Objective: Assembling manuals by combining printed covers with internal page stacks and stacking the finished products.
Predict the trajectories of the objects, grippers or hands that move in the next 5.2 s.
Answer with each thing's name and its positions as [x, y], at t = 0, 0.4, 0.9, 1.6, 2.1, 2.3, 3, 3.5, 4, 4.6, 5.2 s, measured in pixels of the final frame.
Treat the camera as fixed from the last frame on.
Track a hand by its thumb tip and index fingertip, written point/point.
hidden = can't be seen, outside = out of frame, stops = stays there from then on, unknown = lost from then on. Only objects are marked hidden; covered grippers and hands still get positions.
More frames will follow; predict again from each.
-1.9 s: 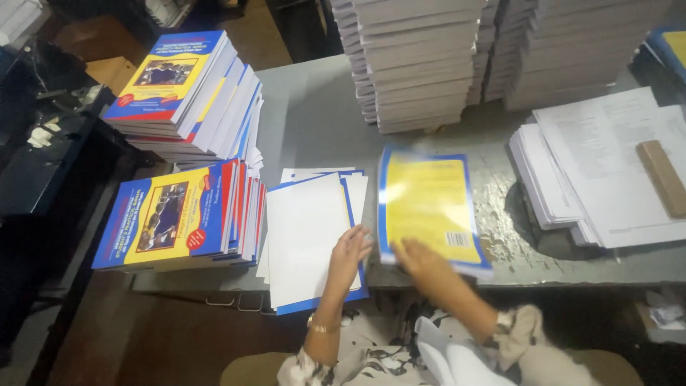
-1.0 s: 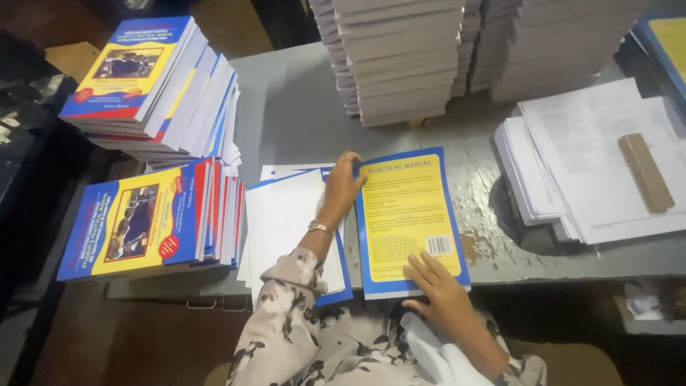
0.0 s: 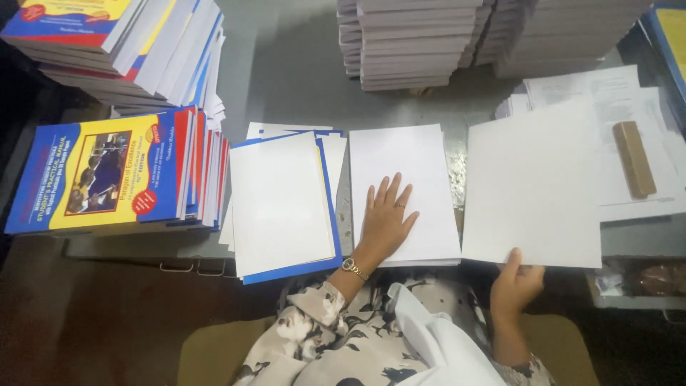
yellow and blue back cover: [533, 184] [569, 187] [293, 217] [286, 209] stops
white block of printed pages: [404, 194] [404, 194] [404, 194] [440, 205] [430, 244] [440, 226] [453, 200] [460, 199] [419, 209] [390, 195] outside
left hand: [418, 212]/[410, 184] [409, 210]/[409, 190] [280, 241]/[261, 228] [304, 207]/[306, 183] [368, 228]/[366, 218] [378, 216]/[374, 212] [372, 204]/[370, 197] [377, 202]/[373, 181] [346, 214]/[350, 188] [322, 218]/[317, 192] [289, 167]/[309, 148]
right hand: [518, 253]/[519, 256] [541, 267]/[541, 271] [394, 275]/[365, 237] [530, 190]/[523, 187] [485, 241]/[484, 231] [497, 232]/[500, 216] [506, 209]/[514, 204] [509, 209]/[507, 202] [539, 220]/[482, 203] [419, 230]/[432, 204] [458, 111]/[473, 73]

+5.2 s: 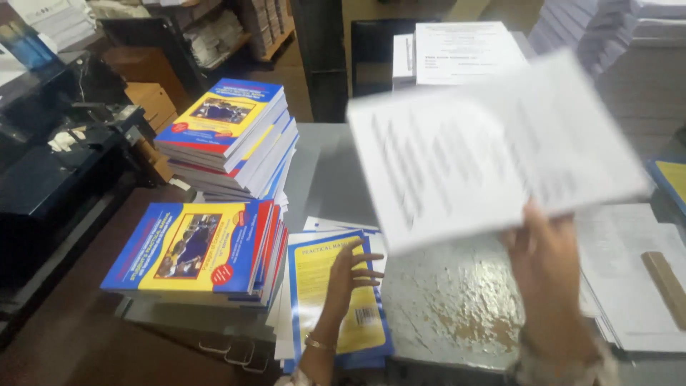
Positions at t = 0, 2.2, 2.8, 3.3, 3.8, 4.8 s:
blue, yellow and red front cover with photo: [185, 247] [185, 247] [185, 247] [185, 247] [191, 245] [267, 307]
left hand: [352, 257]/[365, 243] [369, 273]/[373, 270] [240, 295]/[238, 279] [241, 292]/[240, 274] [242, 283]/[248, 268] [253, 343]/[248, 327]
right hand: [501, 228]/[513, 202] [400, 193]/[393, 188] [391, 313]/[383, 305] [387, 314]/[379, 308] [328, 305]/[322, 290] [338, 372]/[352, 328]

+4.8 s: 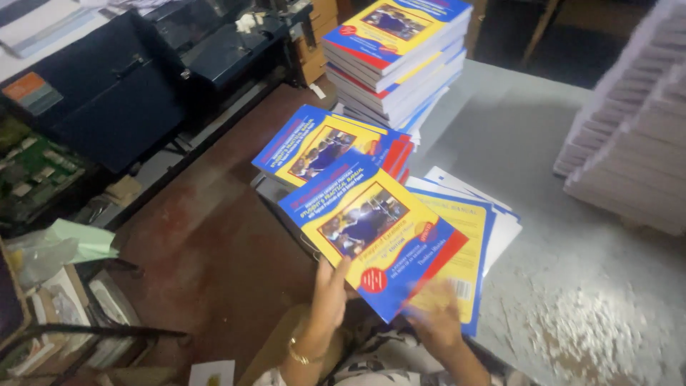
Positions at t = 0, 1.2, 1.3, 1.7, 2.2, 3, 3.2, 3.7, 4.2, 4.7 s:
blue, yellow and red front cover with photo: [370, 231] [592, 324] [593, 322] [591, 319] [594, 316] [563, 277] [538, 272] [474, 249] [430, 257] [437, 250]
left hand: [347, 255]/[345, 239] outside/[557, 369] outside/[555, 369] outside/[556, 366] [555, 371]/[555, 362] [516, 339]/[498, 297] [520, 309]/[542, 301] [449, 252]/[421, 236] [401, 276]/[379, 266] [417, 270]/[411, 249]
right hand: [411, 316]/[439, 287] outside/[642, 378] outside/[647, 379] outside/[638, 380] outside/[636, 379] [568, 253]/[578, 236] [558, 258]/[566, 231] [552, 256]/[553, 238] [549, 256]/[551, 238] [568, 280]/[581, 264]

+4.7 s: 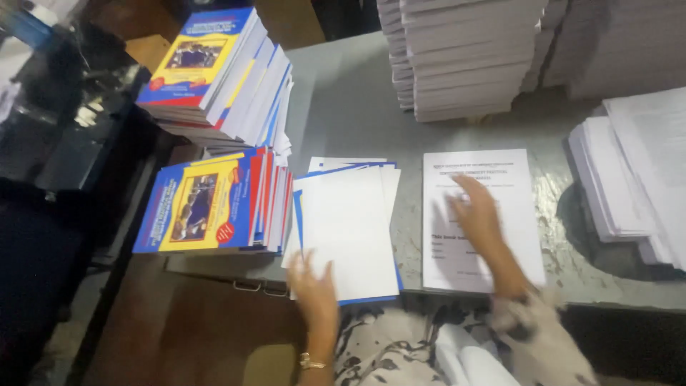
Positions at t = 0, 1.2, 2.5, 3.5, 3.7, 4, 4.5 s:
white block of printed pages: [481, 221] [522, 249] hidden [461, 218] stops
yellow and blue back cover: hidden hidden [467, 220] [596, 193] [635, 208] [639, 206] [341, 239]
left hand: [333, 262]/[316, 249] [449, 305]/[447, 278] [428, 182]/[416, 159] [469, 246]/[459, 216] [469, 246]/[460, 216] [439, 243]/[444, 220] [318, 267]/[301, 252]
right hand: [453, 198]/[454, 179] [591, 288]/[589, 286] [449, 283]/[429, 270] [616, 260]/[640, 254] [648, 279]/[663, 286] [621, 285]/[631, 281] [405, 308]/[378, 271]

